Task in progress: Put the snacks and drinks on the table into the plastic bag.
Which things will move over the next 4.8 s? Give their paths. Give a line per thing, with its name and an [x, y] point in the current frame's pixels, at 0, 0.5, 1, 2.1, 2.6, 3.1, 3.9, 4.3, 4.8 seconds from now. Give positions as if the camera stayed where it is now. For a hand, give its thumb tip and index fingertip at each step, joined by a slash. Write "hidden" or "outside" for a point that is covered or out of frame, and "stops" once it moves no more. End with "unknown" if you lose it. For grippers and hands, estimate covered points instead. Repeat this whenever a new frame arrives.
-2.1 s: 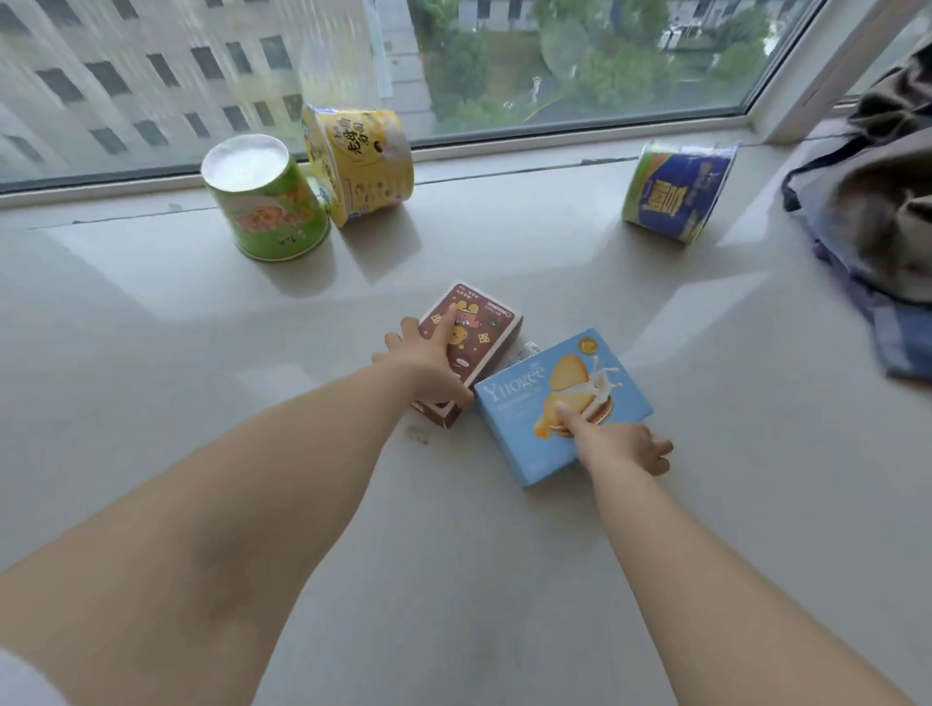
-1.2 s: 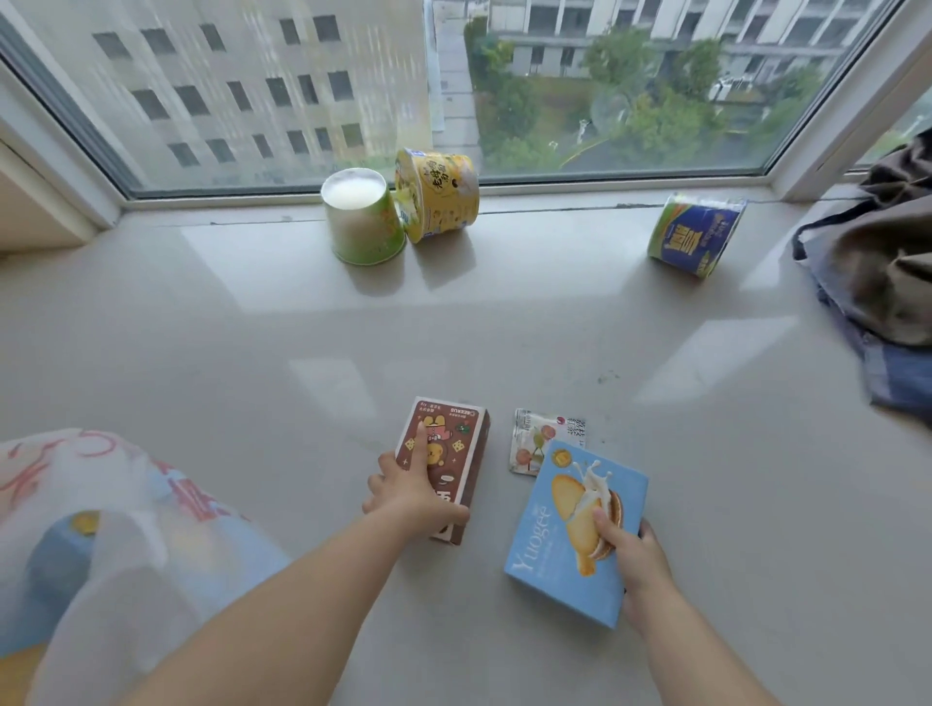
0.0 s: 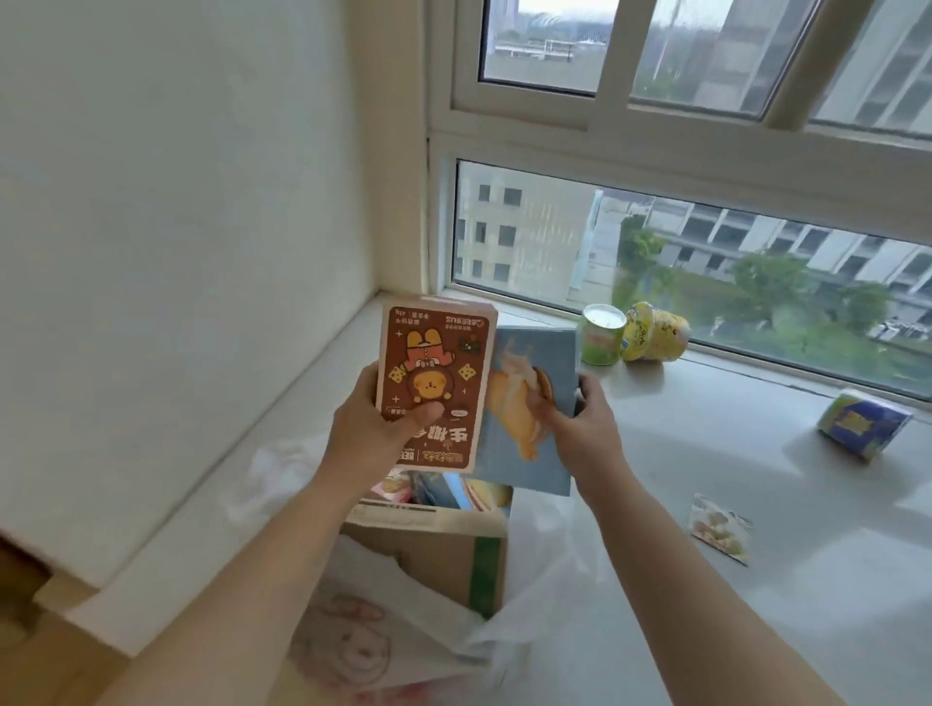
brown snack box: [433, 386] [439, 516] [429, 520] hidden hidden hidden hidden hidden hidden
light blue Yuogee biscuit box: [524, 408] [507, 474] [487, 470] hidden hidden hidden hidden hidden hidden
small white snack packet: [719, 528] [719, 528] [719, 528] [704, 521] [763, 478] [896, 408] [845, 429] [806, 413] [736, 372]
dark blue noodle cup: [862, 425] [862, 425] [862, 425] [862, 425] [862, 425] [862, 425] [853, 421] [829, 414] [757, 375]
left hand: [447, 399]/[409, 364] [426, 513]/[440, 463] [417, 432]/[411, 416] [674, 483]/[659, 464] [721, 458]/[710, 442] [831, 399]/[814, 394] [817, 395]/[835, 440] [757, 389]/[766, 418] [692, 345]/[674, 321]
right hand: [523, 395]/[548, 381] [500, 441]/[536, 446] [467, 479]/[498, 447] [711, 529]/[720, 503] [772, 472]/[780, 483] [896, 396]/[920, 414] [837, 433]/[873, 419] [799, 425]/[835, 391] [727, 383]/[759, 351]

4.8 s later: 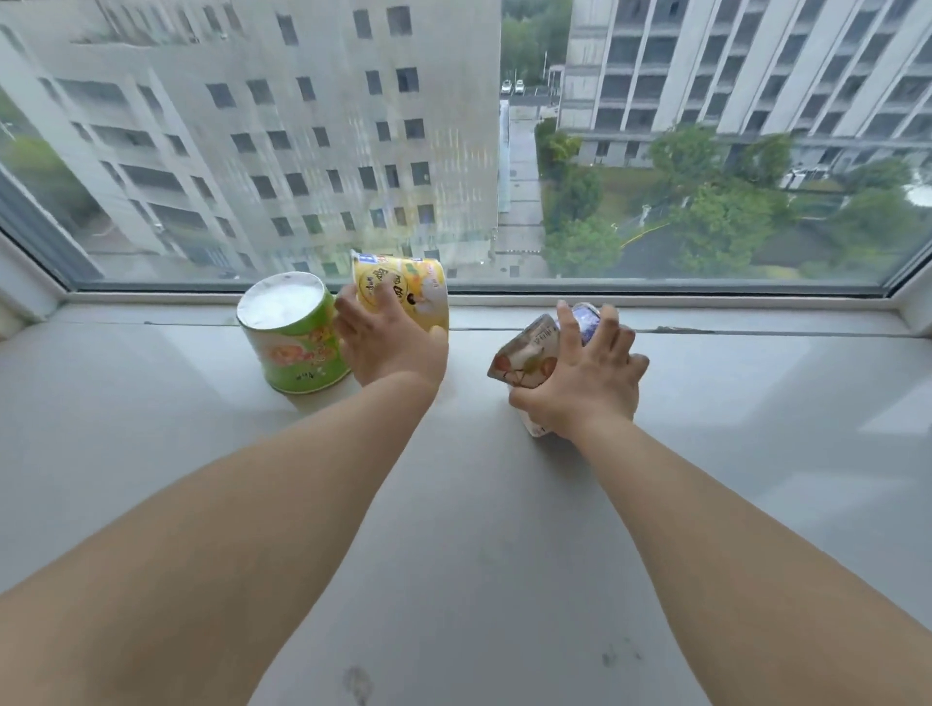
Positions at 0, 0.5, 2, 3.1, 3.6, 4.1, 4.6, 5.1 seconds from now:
small white snack packet: [526, 358] [516, 342] hidden hidden hidden hidden hidden hidden
left hand: [429, 325]/[387, 280] [451, 293]/[376, 252] unknown

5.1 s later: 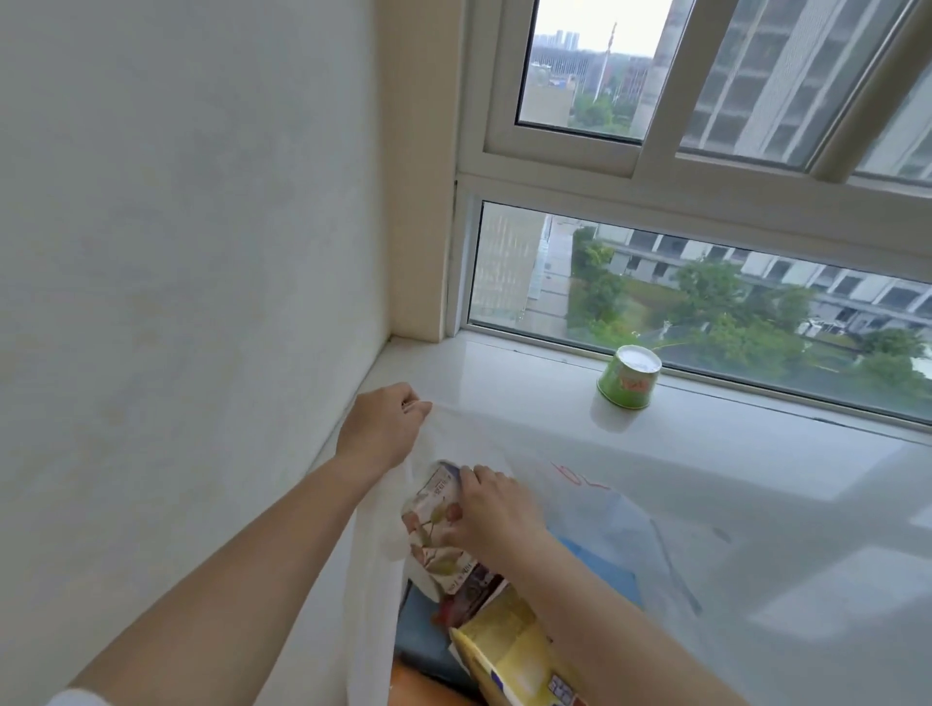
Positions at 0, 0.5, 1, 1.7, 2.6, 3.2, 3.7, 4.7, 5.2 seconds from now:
small white snack packet: [435, 527] [478, 569] stops
dark blue noodle cup: [454, 477] [462, 525] stops
yellow noodle cup: [517, 655] [544, 699] [405, 632] [453, 634] stops
white plastic bag with red print: [510, 582] [531, 651] [525, 656] outside [522, 658] [492, 622] [489, 600] [500, 622] [485, 622]
brown cardboard box: outside outside outside [520, 698] [504, 698] [565, 657] [510, 678] outside outside
left hand: [425, 394]/[416, 412] [435, 575]/[406, 546] [367, 517]/[364, 537] outside/[418, 635] outside outside/[606, 653] outside/[630, 683] [438, 409]/[427, 393] [606, 385]/[592, 372]
right hand: [430, 529]/[462, 464] outside/[538, 622] [357, 680]/[386, 573] outside outside/[523, 684] [761, 681]/[751, 697] [801, 661]/[777, 669] [658, 468]/[664, 498] [701, 426]/[704, 437]

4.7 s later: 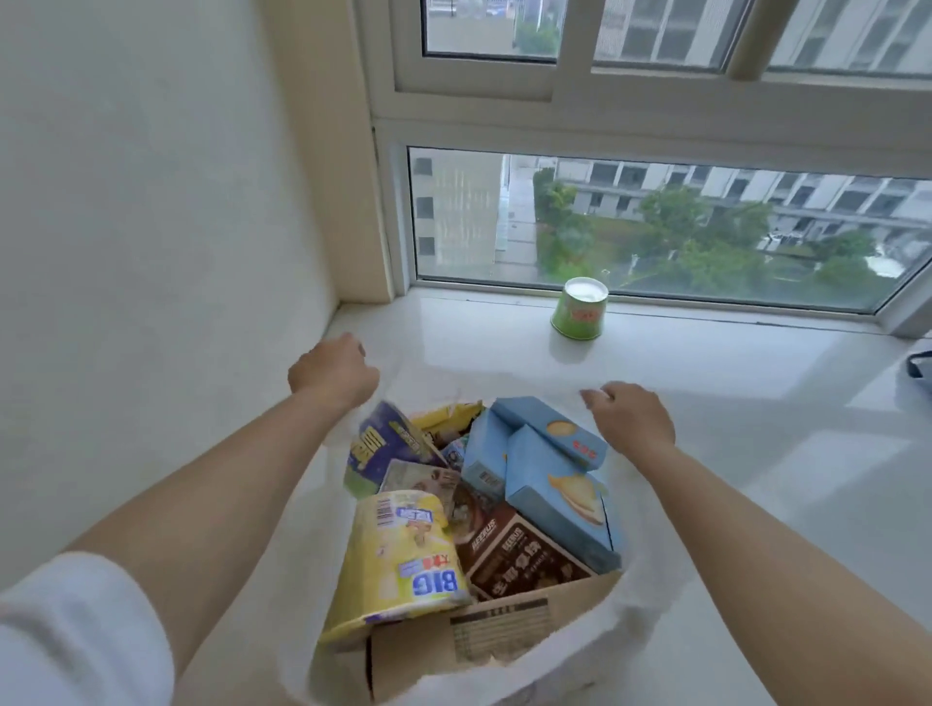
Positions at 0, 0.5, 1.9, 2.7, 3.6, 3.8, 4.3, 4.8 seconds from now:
green noodle cup: [580, 309] [580, 309] [598, 332] [746, 365] [287, 685] outside hidden hidden
white plastic bag with red print: [481, 553] [469, 556] [469, 556] [469, 556] [466, 551] [462, 552] [455, 533] [451, 523]
left hand: [369, 362]/[358, 349] [543, 317]/[531, 307] [535, 389]/[520, 362] [401, 398]/[412, 359] [257, 571]/[240, 595] [228, 571]/[235, 588] [275, 575]/[257, 594] [294, 466]/[304, 522]
right hand: [588, 386]/[597, 413] [636, 343]/[641, 352] [578, 346]/[592, 313] [633, 359]/[570, 350] [393, 582]/[369, 483] [381, 572]/[376, 475] [573, 496]/[608, 445] [660, 493]/[661, 511]

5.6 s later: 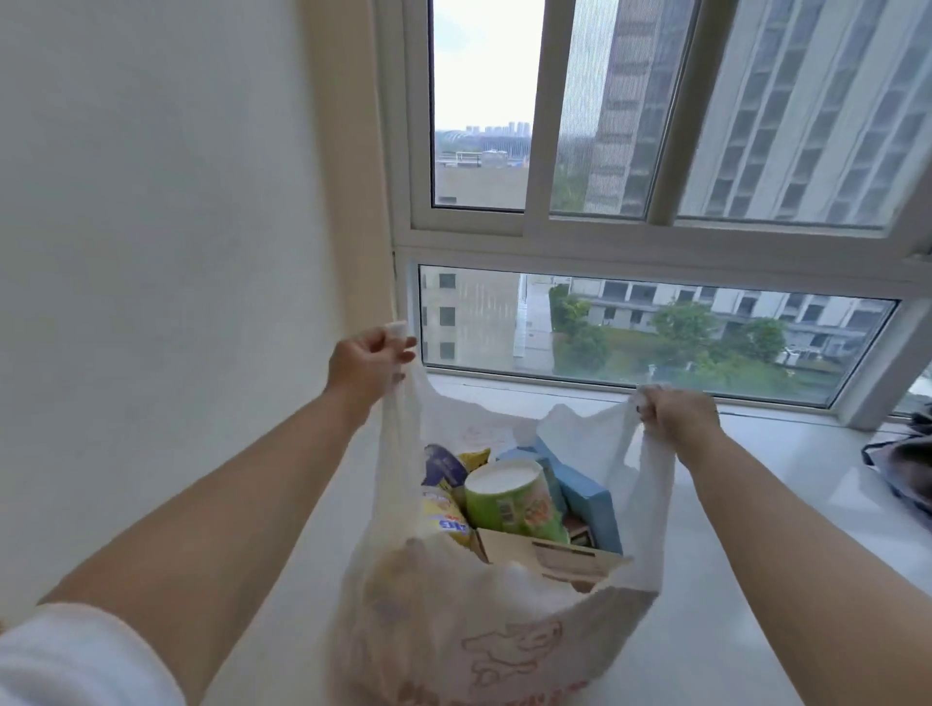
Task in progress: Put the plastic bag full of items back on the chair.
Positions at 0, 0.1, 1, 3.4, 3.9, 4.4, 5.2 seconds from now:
white plastic bag with red print: [502, 560] [481, 555] [494, 641] hidden outside outside outside
left hand: [403, 334]/[412, 330] [390, 342]/[399, 346] [323, 330]/[345, 347] unknown
right hand: [648, 390]/[639, 400] [592, 375]/[591, 384] [501, 316]/[517, 331] unknown

